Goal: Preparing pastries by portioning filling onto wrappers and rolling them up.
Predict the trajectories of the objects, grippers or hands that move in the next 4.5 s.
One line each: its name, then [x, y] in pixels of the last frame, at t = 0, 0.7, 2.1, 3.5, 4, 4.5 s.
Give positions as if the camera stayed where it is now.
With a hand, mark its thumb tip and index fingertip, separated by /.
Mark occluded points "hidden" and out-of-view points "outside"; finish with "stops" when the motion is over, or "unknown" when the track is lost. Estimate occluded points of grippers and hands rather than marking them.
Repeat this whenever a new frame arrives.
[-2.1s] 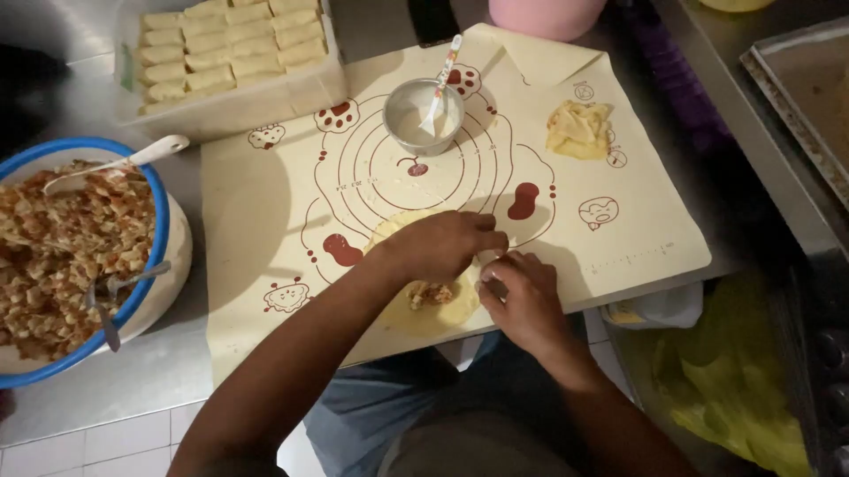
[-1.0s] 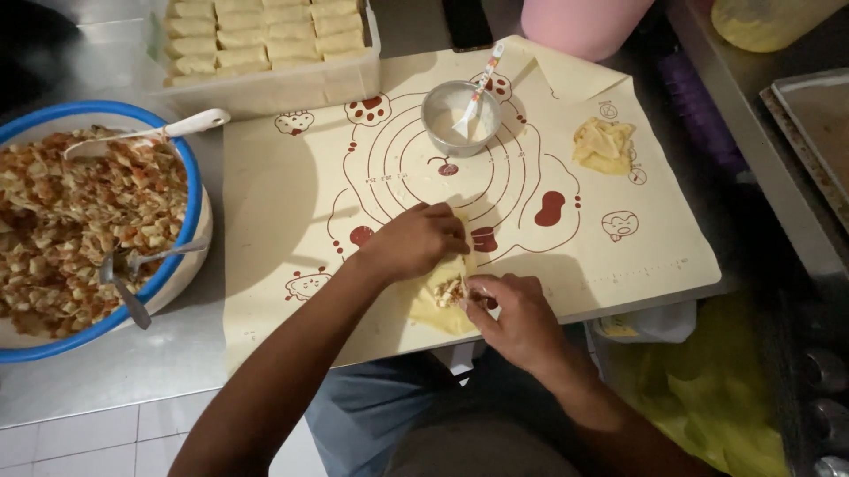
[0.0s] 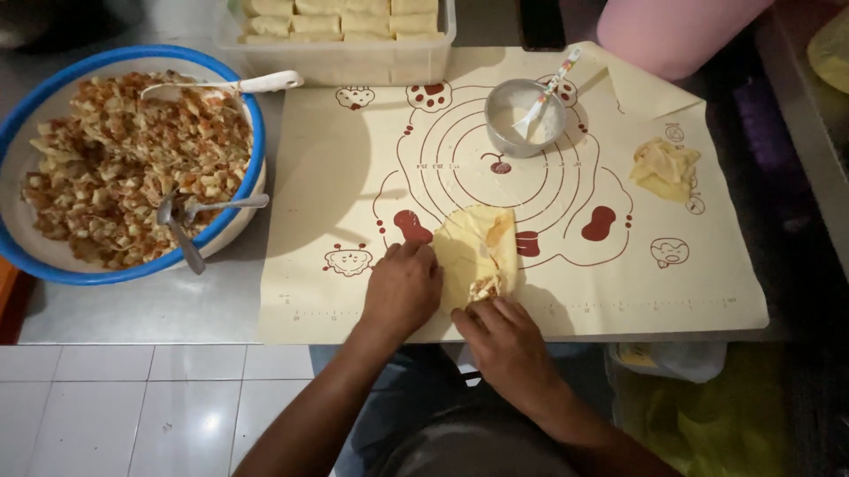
filled yellow pastry roll: [475, 258] [490, 271] [493, 268] stops
left hand: [432, 267]/[427, 263] [466, 248]/[471, 229] [491, 289]/[494, 241] [357, 288]/[341, 258] stops
right hand: [469, 322]/[456, 314] [491, 334]/[486, 314] [558, 253]/[526, 237] [579, 195]/[514, 188] [559, 191]/[488, 199] [524, 195]/[456, 198]

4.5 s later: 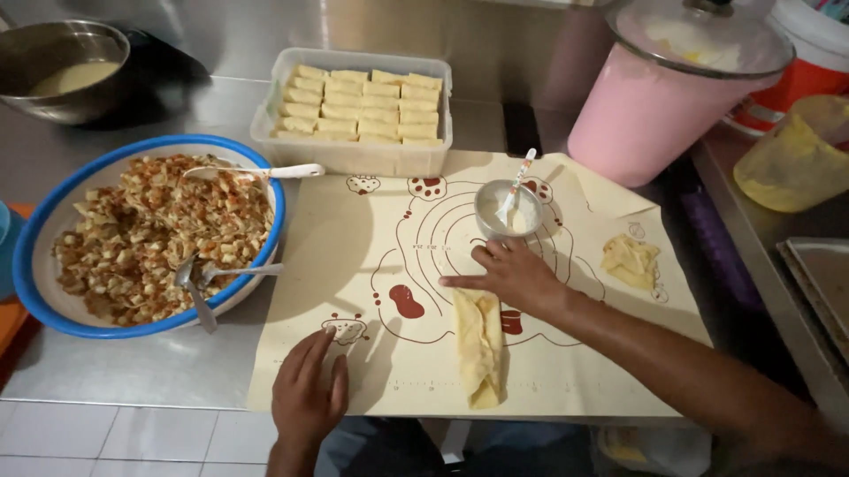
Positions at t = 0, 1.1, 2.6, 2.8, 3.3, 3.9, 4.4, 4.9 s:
filled yellow pastry roll: [479, 347] [471, 349] [471, 323] [471, 327] [471, 328] [471, 329] [472, 330] [473, 314]
left hand: [339, 358]/[331, 330] [470, 396]/[468, 395] [472, 357]/[472, 340] [475, 343]/[472, 333] [469, 354]/[470, 327] [467, 355]/[472, 331] [471, 354]/[475, 333] [469, 329]/[471, 315]
right hand: [503, 278]/[442, 278] [491, 399]/[490, 391] [493, 351]/[487, 342] [488, 359]/[484, 336] [484, 359]/[481, 322] [487, 358]/[483, 334] [485, 359]/[482, 335] [486, 339]/[482, 317]

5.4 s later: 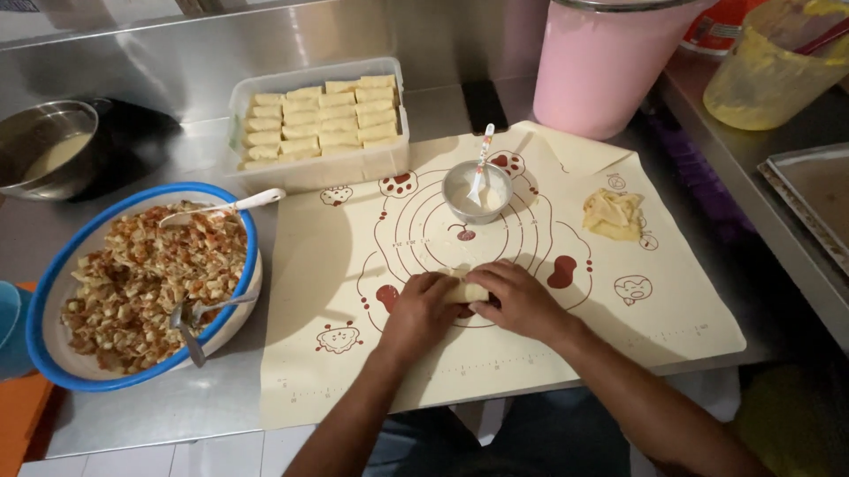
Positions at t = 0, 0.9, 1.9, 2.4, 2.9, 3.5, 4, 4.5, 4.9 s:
filled yellow pastry roll: [466, 290] [458, 275] [448, 262] [443, 261] [388, 200] [295, 108] [232, 155] [242, 162] [240, 163]
left hand: [463, 308]/[460, 282] [451, 287]/[454, 267] [434, 275]/[443, 248] [361, 221]/[357, 196] [374, 219]/[376, 197] [366, 218]/[369, 196] [362, 219]/[364, 195] [358, 220]/[358, 194] [368, 237]/[373, 207]
right hand: [475, 304]/[467, 280] [474, 277]/[458, 267] [472, 276]/[454, 256] [450, 272]/[459, 258] [389, 202]/[388, 197] [314, 124]/[309, 89] [247, 171]/[245, 143] [250, 164]/[242, 160] [372, 79]/[366, 62]

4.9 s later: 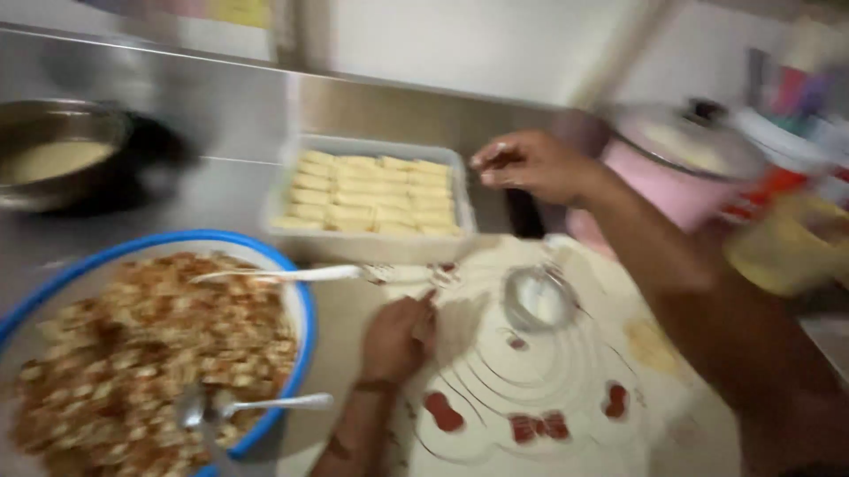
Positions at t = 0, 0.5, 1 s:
left hand: [417, 331]/[433, 301] [421, 324]/[422, 304] [406, 321]/[407, 298]
right hand: [481, 180]/[473, 162] outside outside

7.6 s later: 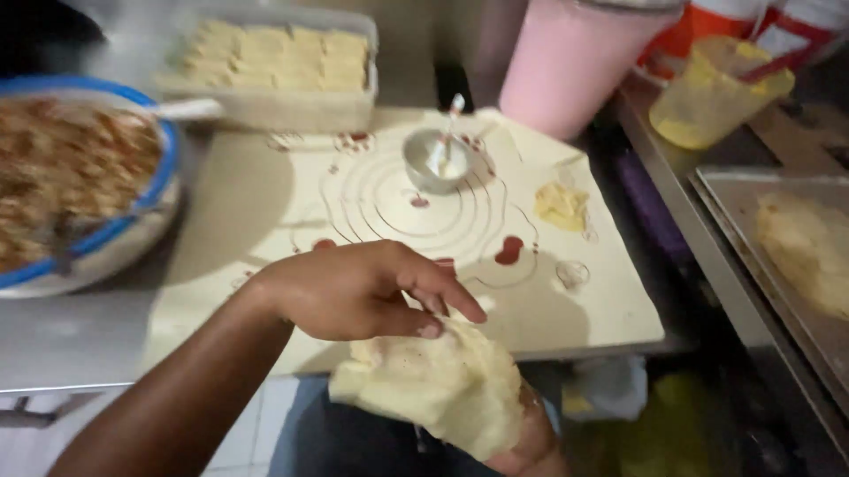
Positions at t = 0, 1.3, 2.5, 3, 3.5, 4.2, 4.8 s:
round yellow pastry wrapper: [435, 384] [459, 349] [399, 299] [397, 296] [387, 290] stops
metal spoon: [60, 238] [60, 238] [60, 238] [60, 238] [60, 238] [60, 238] [20, 227]
left hand: [444, 332]/[483, 322] [405, 335]/[436, 324] [350, 240]/[376, 235] [342, 230]/[361, 216] [334, 229]/[335, 192] [362, 296]/[345, 249] [102, 258]/[110, 245]

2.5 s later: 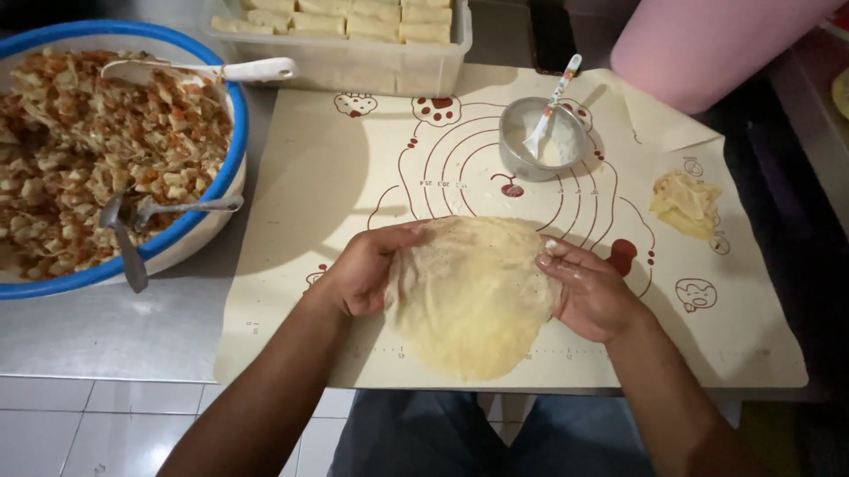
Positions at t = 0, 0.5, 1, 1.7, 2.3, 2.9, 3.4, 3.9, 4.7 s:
metal spoon: [125, 241] [125, 241] [125, 241] [125, 241] [72, 223] outside outside stops
metal spoon with ornate handle: [186, 207] [186, 207] [186, 207] [186, 207] [167, 210] [167, 161] [216, 195] [188, 165] [196, 186]
left hand: [423, 233]/[449, 224] [416, 222]/[434, 200] [411, 226]/[412, 177] [437, 304]/[417, 242] [158, 261]/[166, 247] outside outside outside outside
right hand: [546, 262]/[530, 251] [537, 234]/[520, 208] [548, 229]/[542, 191] [476, 319]/[491, 241] [241, 229]/[200, 210] [199, 152]/[195, 153] [229, 187]/[246, 190] [223, 156]/[231, 158] [212, 168]/[209, 177]

